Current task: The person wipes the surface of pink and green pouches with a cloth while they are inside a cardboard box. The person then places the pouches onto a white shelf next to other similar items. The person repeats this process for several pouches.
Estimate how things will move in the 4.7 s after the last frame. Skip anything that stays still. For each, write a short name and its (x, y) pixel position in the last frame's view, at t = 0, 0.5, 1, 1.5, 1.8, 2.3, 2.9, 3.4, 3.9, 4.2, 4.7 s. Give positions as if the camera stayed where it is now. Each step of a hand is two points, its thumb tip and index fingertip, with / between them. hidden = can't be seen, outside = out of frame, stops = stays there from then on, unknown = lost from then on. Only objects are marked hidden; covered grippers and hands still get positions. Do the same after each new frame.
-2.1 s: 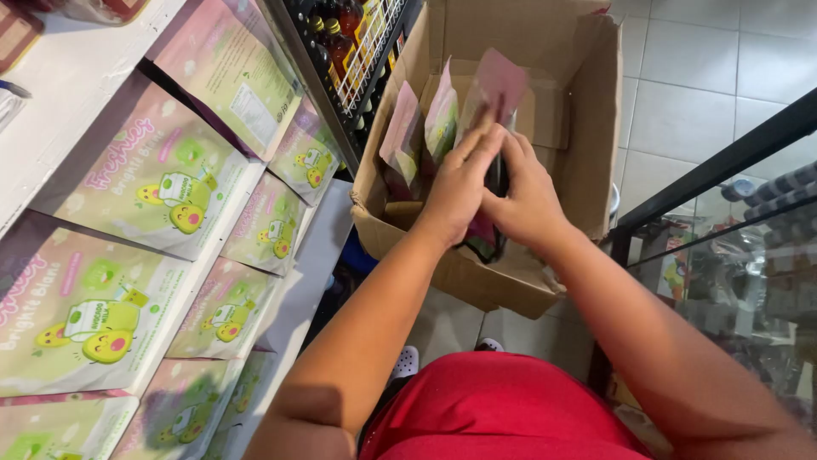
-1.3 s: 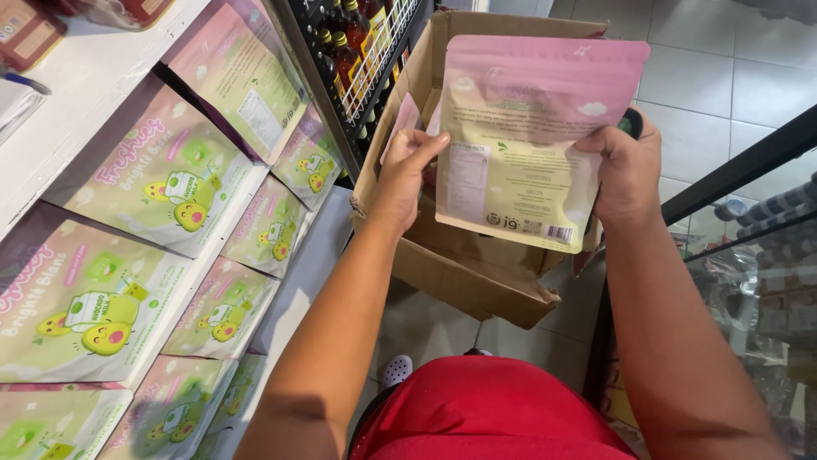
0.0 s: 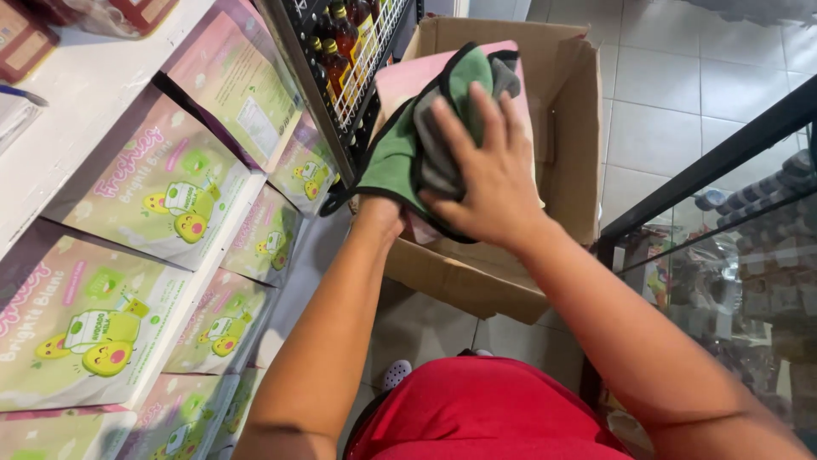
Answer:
pink and green pouch: (440, 109) (465, 126) (497, 145) (454, 151) (474, 163) (458, 186) (457, 172) (474, 148) (481, 130) (482, 135) (489, 158)
green and grey cloth: (431, 138) (467, 160) (472, 161) (475, 186) (466, 159) (481, 152) (488, 152) (476, 152) (482, 180) (487, 176) (518, 178)
left hand: (402, 129)/(403, 107) (430, 151)/(443, 147) (444, 168)/(455, 158) (415, 153)/(429, 165) (434, 164)/(439, 179) (441, 172)/(436, 196) (438, 161)/(437, 186) (441, 162)/(447, 176) (461, 160)/(458, 167) (476, 164)/(467, 180) (486, 165)/(486, 167)
right hand: (429, 189)/(446, 99) (478, 198)/(475, 137) (487, 189)/(491, 122) (500, 210)/(493, 150) (485, 193)/(467, 128) (498, 175)/(470, 120) (504, 172)/(483, 117) (493, 189)/(476, 130) (463, 228)/(502, 138) (477, 218)/(506, 148) (507, 187)/(521, 138)

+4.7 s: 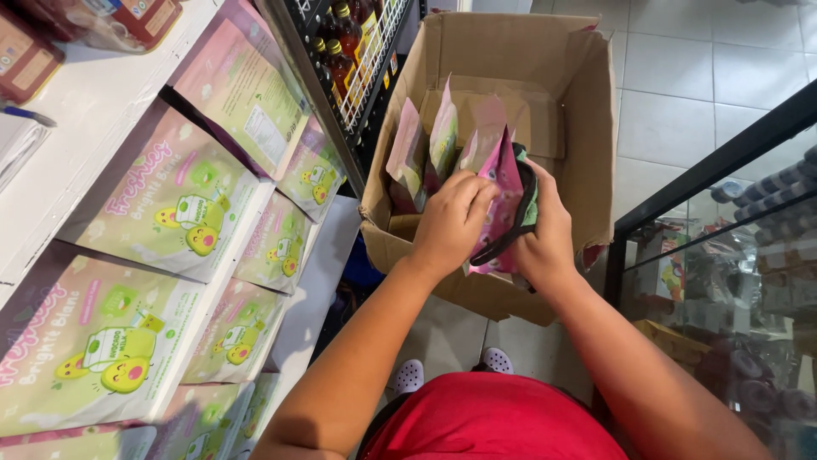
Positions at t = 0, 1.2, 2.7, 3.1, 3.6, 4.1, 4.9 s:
pink and green pouch: (494, 179) (461, 139) (515, 160) (509, 153) (499, 191) (487, 196) (451, 137)
green and grey cloth: (523, 198) (545, 215) (614, 194) (607, 200) (543, 211) (580, 216) (530, 207)
left hand: (491, 188)/(490, 189) (481, 183)/(478, 177) (444, 154)/(466, 159) (447, 161)/(462, 169) (514, 205)/(480, 214) (487, 205)/(477, 213) (482, 174)/(476, 172)
right hand: (512, 207)/(527, 158) (528, 207)/(528, 196) (596, 172)/(588, 167) (589, 166)/(577, 158) (519, 212)/(518, 199) (566, 200)/(569, 186) (523, 206)/(528, 185)

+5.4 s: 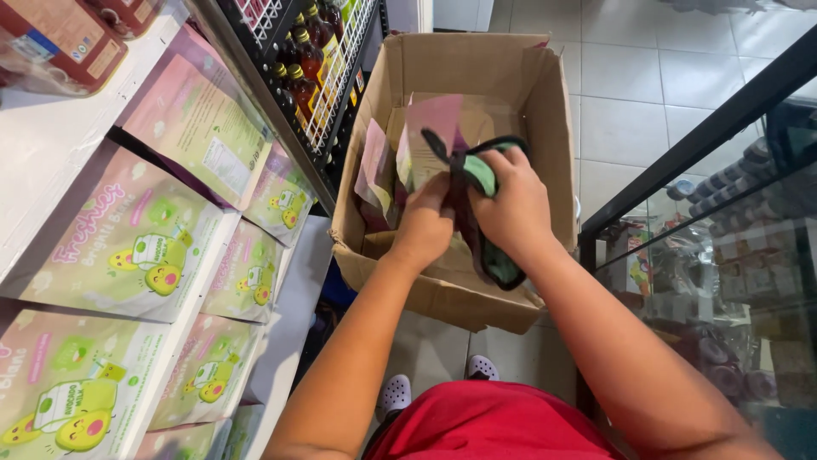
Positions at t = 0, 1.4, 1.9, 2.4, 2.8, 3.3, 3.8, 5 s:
pink and green pouch: (431, 143) (423, 152) (436, 143) (422, 168) (431, 156) (428, 175) (443, 189) (386, 347)
green and grey cloth: (483, 204) (502, 223) (514, 225) (551, 188) (452, 261) stops
left hand: (449, 199)/(461, 178) (409, 154)/(412, 154) (428, 142)/(435, 152) (414, 156)/(412, 157) (406, 169)/(416, 166) (414, 184)/(412, 186) (416, 228)/(409, 229) (369, 444)/(364, 396)
right hand: (476, 182)/(481, 157) (481, 222)/(501, 203) (509, 203)/(526, 191) (529, 176)/(555, 155) (478, 199)/(478, 189) (436, 206)/(447, 198) (423, 240)/(422, 255) (397, 451)/(425, 366)

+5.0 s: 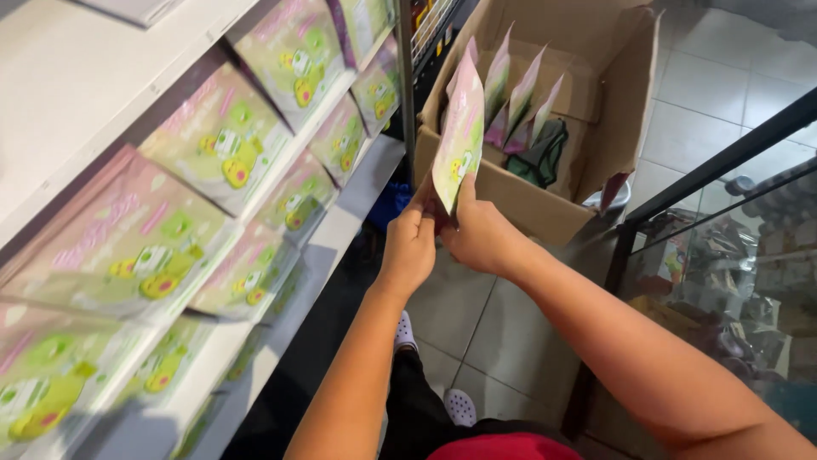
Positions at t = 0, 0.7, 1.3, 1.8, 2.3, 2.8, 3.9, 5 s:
pink and green pouch: (460, 138) (300, 284) (223, 357) (211, 365) (228, 349) (233, 326) (224, 331) (200, 363)
left hand: (428, 213)/(432, 177) (283, 350)/(290, 318) (194, 418)/(202, 393) (185, 410)/(192, 388) (184, 385)/(174, 378) (240, 360)/(241, 355) (245, 357)/(244, 337) (369, 364)/(358, 332)
right hand: (446, 228)/(481, 174) (318, 370)/(337, 285) (242, 402)/(278, 323) (222, 419)/(249, 352) (232, 372)/(269, 323) (255, 355)/(267, 320) (254, 362)/(257, 321) (372, 364)/(393, 329)

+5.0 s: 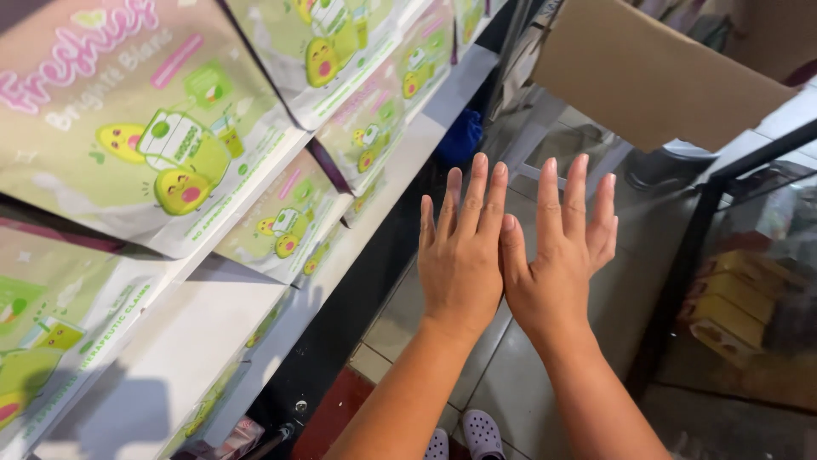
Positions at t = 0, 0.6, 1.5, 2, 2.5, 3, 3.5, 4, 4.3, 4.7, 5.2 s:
green and grey cloth: (711, 4) (711, 4) (711, 4) (711, 4) (711, 4) (711, 4) (678, 36) outside outside outside outside
left hand: (505, 222)/(500, 168) (714, 217)/(739, 113) outside outside outside (679, 14)/outside (696, 1)/outside outside outside outside outside
right hand: (510, 222)/(550, 168) (723, 221)/outside outside outside outside (674, 14)/outside (664, 60)/(684, 36) outside outside outside outside

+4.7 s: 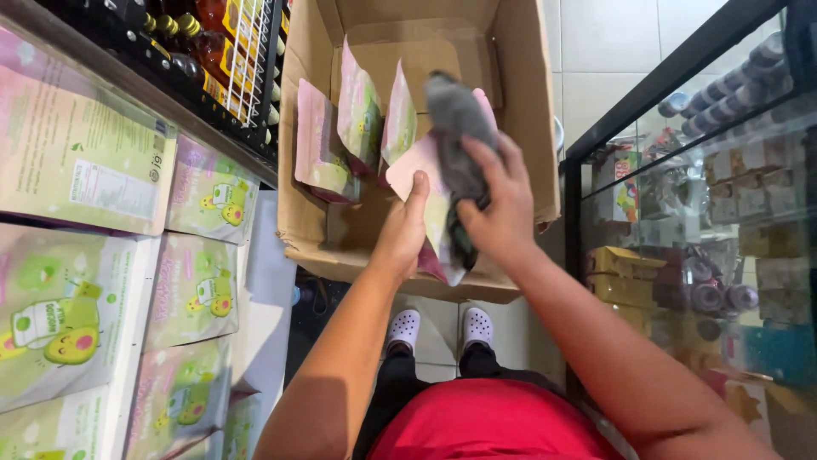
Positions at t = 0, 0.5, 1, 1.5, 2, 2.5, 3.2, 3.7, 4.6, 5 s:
green and grey cloth: (462, 153) (501, 198) (455, 163) (457, 254) (420, 148) (479, 194) (491, 161) (462, 143) (580, 238) hidden
pink and green pouch: (431, 192) (431, 141) (404, 118) (406, 115) (470, 106) (403, 130) (389, 127) (420, 133) (516, 153) (512, 160)
left hand: (416, 176)/(436, 175) (368, 160)/(404, 140) (383, 153)/(409, 133) (319, 145)/(357, 109) (380, 164)/(403, 143) (337, 156)/(381, 127) (347, 160)/(382, 128) (437, 168)/(403, 139) (412, 161)/(401, 166) (420, 160)/(440, 161)
right hand: (468, 201)/(466, 140) (493, 219)/(514, 162) (452, 228)/(456, 169) (464, 244)/(479, 191) (444, 228)/(432, 170) (484, 208)/(496, 158) (493, 183)/(507, 133) (425, 251)/(443, 171) (578, 172)/(564, 157) (585, 166)/(569, 143)

